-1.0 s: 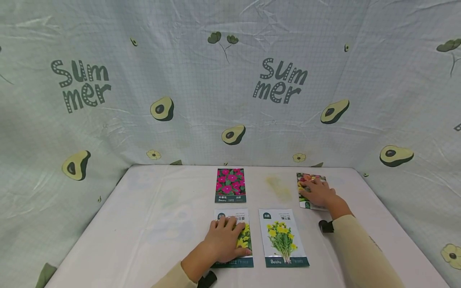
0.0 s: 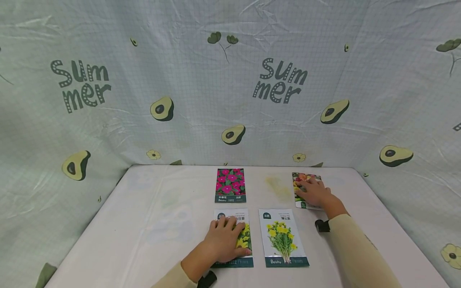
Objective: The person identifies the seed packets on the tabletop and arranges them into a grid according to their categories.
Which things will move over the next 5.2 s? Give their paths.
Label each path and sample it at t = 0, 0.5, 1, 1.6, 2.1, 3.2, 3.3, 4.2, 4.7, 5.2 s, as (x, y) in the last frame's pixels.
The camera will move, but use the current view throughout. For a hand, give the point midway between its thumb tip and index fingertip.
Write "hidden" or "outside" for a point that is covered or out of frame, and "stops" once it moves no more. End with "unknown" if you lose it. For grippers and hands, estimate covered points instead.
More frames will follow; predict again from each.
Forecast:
seed packet with multicolored picture: (308, 190) (304, 189) (299, 188) (292, 187) (286, 186) (276, 186) (276, 187) (269, 186) stops
right hand: (293, 187) (289, 187) (284, 185) unknown

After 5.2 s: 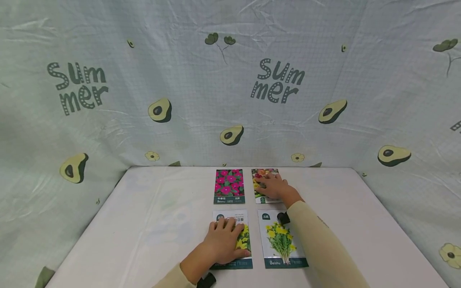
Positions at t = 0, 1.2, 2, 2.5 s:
left hand: (245, 241) (244, 242) (244, 241) (237, 232)

